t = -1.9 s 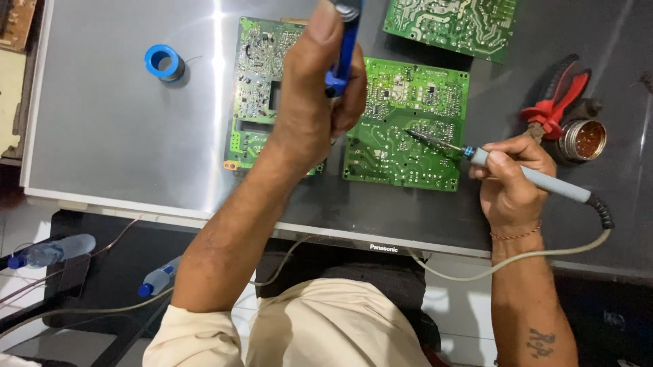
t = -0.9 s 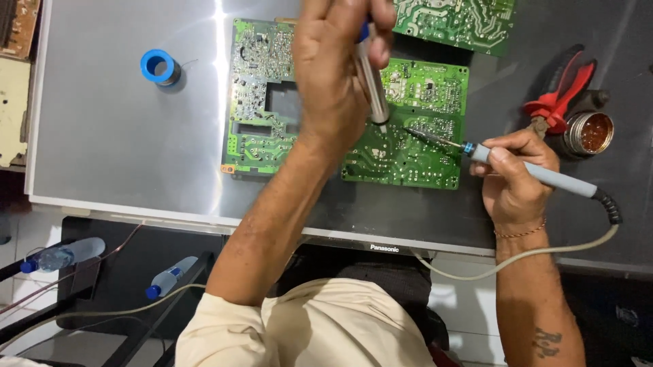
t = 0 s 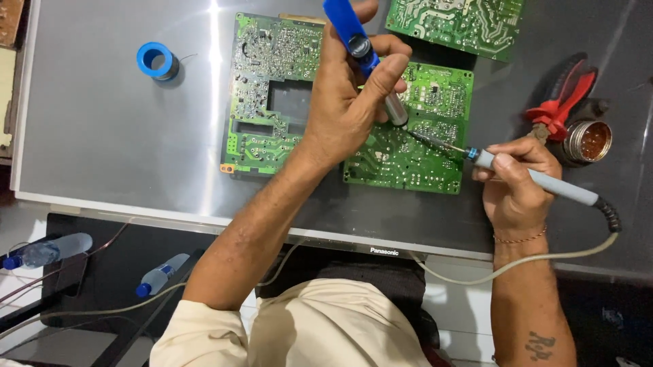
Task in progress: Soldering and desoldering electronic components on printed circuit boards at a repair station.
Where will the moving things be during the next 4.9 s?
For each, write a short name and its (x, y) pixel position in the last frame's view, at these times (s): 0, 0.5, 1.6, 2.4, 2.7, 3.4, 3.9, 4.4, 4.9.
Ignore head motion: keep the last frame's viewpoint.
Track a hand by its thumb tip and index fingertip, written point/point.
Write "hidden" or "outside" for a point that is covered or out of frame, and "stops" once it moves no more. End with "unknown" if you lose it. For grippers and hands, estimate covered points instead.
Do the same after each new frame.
blue and silver desoldering pump: (371, 69) (375, 71) (337, 46) (337, 81) (364, 66) (373, 54) (366, 60) (339, 52) (355, 61)
left hand: (395, 59)/(373, 10) (401, 65)/(383, 18) (362, 37)/outside (287, 16)/(370, 64) (354, 8)/outside (405, 46)/(381, 18) (388, 48)/(371, 37) (353, 31)/(343, 17) (376, 51)/(365, 35)
right hand: (501, 157)/(495, 155) (500, 158)/(496, 155) (491, 158)/(485, 154) (491, 156)/(485, 154) (492, 155)/(485, 153) (492, 156)/(486, 153) (491, 157)/(485, 152) (508, 159)/(502, 156) (487, 160)/(482, 155)

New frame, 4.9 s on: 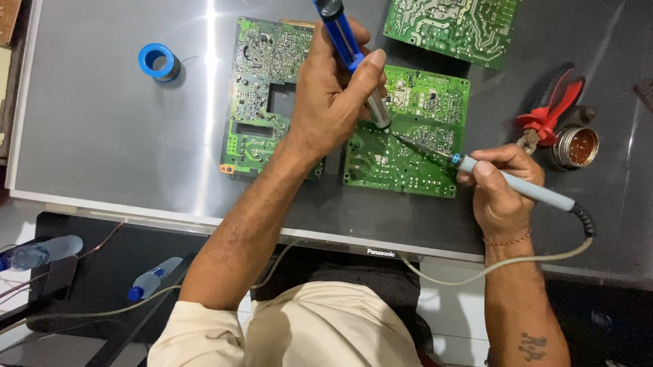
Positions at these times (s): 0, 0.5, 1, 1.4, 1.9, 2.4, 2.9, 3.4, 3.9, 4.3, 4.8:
blue and silver desoldering pump: (357, 65) (346, 57) (324, 74) (338, 43) (372, 56) (376, 65) (366, 65) (369, 65) (378, 72) stops
grey-handled soldering iron: (487, 173) (486, 172) (486, 172) (488, 171) (487, 171) (487, 171) (490, 172) (529, 179) (510, 176) stops
left hand: (378, 57)/(367, 41) (361, 42)/(358, 25) (300, 5)/(340, 70) outside (393, 53)/(380, 19) (399, 65)/(384, 33) (383, 57)/(373, 40) (388, 63)/(376, 46) (397, 72)/(385, 53) (398, 71)/(387, 51) (399, 70)/(390, 50)
right hand: (481, 163)/(476, 158) (480, 163)/(476, 157) (481, 163)/(477, 157) (482, 162)/(476, 156) (481, 163)/(476, 157) (481, 162)/(477, 157) (485, 163)/(480, 157) (529, 170)/(523, 170) (509, 168)/(504, 167) stops

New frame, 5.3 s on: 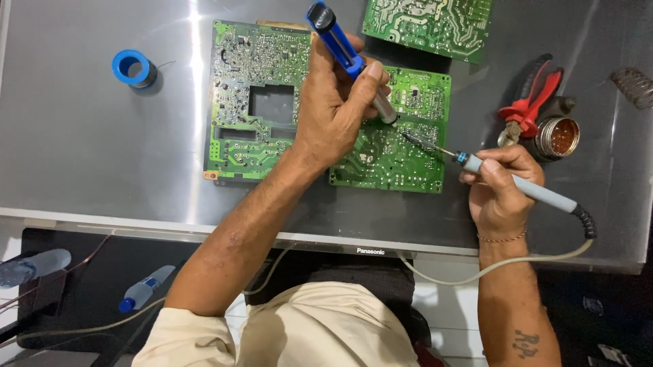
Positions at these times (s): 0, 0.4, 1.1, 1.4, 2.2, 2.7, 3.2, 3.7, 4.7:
blue and silver desoldering pump: (356, 68) (358, 69) (318, 42) (291, 57) (355, 40) (362, 52) (367, 61) (370, 65) (363, 60)
grey-handled soldering iron: (490, 172) (489, 171) (487, 171) (488, 171) (488, 170) (488, 171) (489, 170) (510, 167) (490, 169)
left hand: (373, 71)/(362, 46) (374, 71)/(365, 49) (317, 19)/(321, 10) (261, 3)/(309, 48) outside (387, 46)/(371, 26) (392, 58)/(374, 41) (394, 62)/(380, 45) (386, 57)/(372, 38)
right hand: (488, 164)/(482, 160) (488, 163)/(482, 160) (485, 161)/(480, 158) (486, 160)/(480, 157) (486, 160)/(479, 156) (487, 161)/(479, 157) (486, 163)/(480, 158) (508, 161)/(502, 159) (487, 161)/(482, 157)

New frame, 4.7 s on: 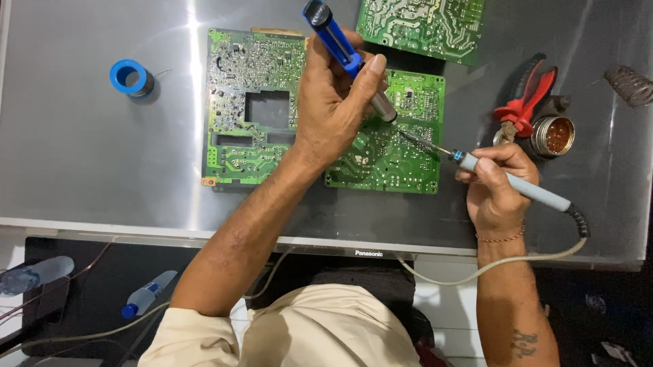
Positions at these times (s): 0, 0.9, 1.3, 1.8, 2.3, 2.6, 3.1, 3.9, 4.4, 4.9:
blue and silver desoldering pump: (355, 66) (339, 69) (352, 49) (364, 58) (362, 59) (343, 54) (348, 69) (354, 55) (369, 66) (358, 61)
left hand: (377, 63)/(363, 45) (329, 18)/(365, 61) (353, 9)/outside (389, 47)/(369, 27) (387, 49)/(370, 29) (346, 20)/(354, 20) (332, 10)/(366, 58) (383, 50)/(371, 37) (394, 63)/(382, 52) (376, 51)/(368, 41)

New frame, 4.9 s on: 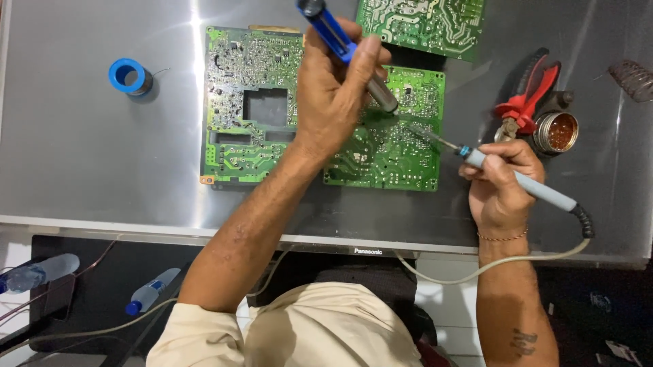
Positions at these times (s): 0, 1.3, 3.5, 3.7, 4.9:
blue and silver desoldering pump: (353, 57) (329, 41) hidden hidden (278, 87)
grey-handled soldering iron: (492, 168) (486, 164) (484, 160) (485, 161) (517, 170)
left hand: (371, 47)/(362, 37) (332, 11)/(338, 6) unknown
right hand: (491, 159)/(485, 155) (482, 154)/(479, 149) (481, 152)/(478, 146) (484, 152)/(479, 147) (486, 160)/(502, 143)

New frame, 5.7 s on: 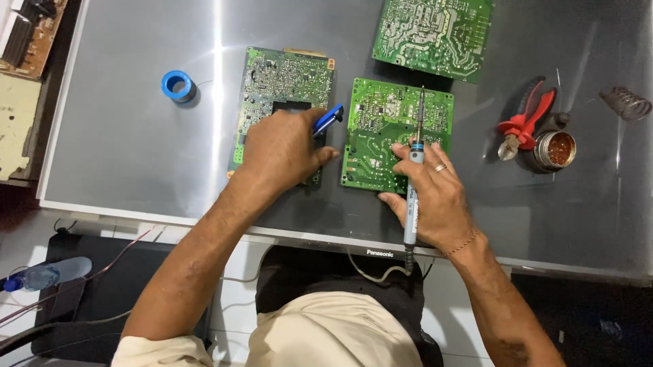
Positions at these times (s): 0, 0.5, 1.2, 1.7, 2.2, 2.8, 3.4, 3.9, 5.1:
blue and silver desoldering pump: (306, 135) (307, 134) (334, 92) (361, 60) (345, 71) (312, 107) (281, 149) (278, 151) (273, 145)
grey-handled soldering iron: (415, 175) (453, 192) (461, 200) (462, 198) (476, 210) (475, 218) (467, 249) (480, 244) (489, 184)
green circuit board with dense solder joints: (398, 138) (429, 151) (438, 158) (438, 157) (450, 166) (448, 174) (445, 198) (453, 196) (461, 144)
green circuit board with wide silver traces: (433, 30) (433, 30) (433, 30) (442, 36) (426, 43) (389, 80) (353, 134) (356, 130) (355, 110)
left hand: (326, 154)/(320, 115) (325, 154)/(318, 115) (356, 97)/(336, 96) (376, 46)/(376, 47) (366, 65)/(365, 59) (337, 95)/(330, 100) (308, 140)/(302, 135) (304, 141)/(301, 136) (304, 138)/(292, 145)
right hand: (380, 195)/(394, 171) (416, 205)/(429, 185) (423, 209)/(440, 188) (425, 209)/(443, 187) (436, 224)/(456, 201) (435, 229)/(455, 210) (426, 254)/(444, 241) (439, 252)/(457, 242) (451, 204)/(469, 180)

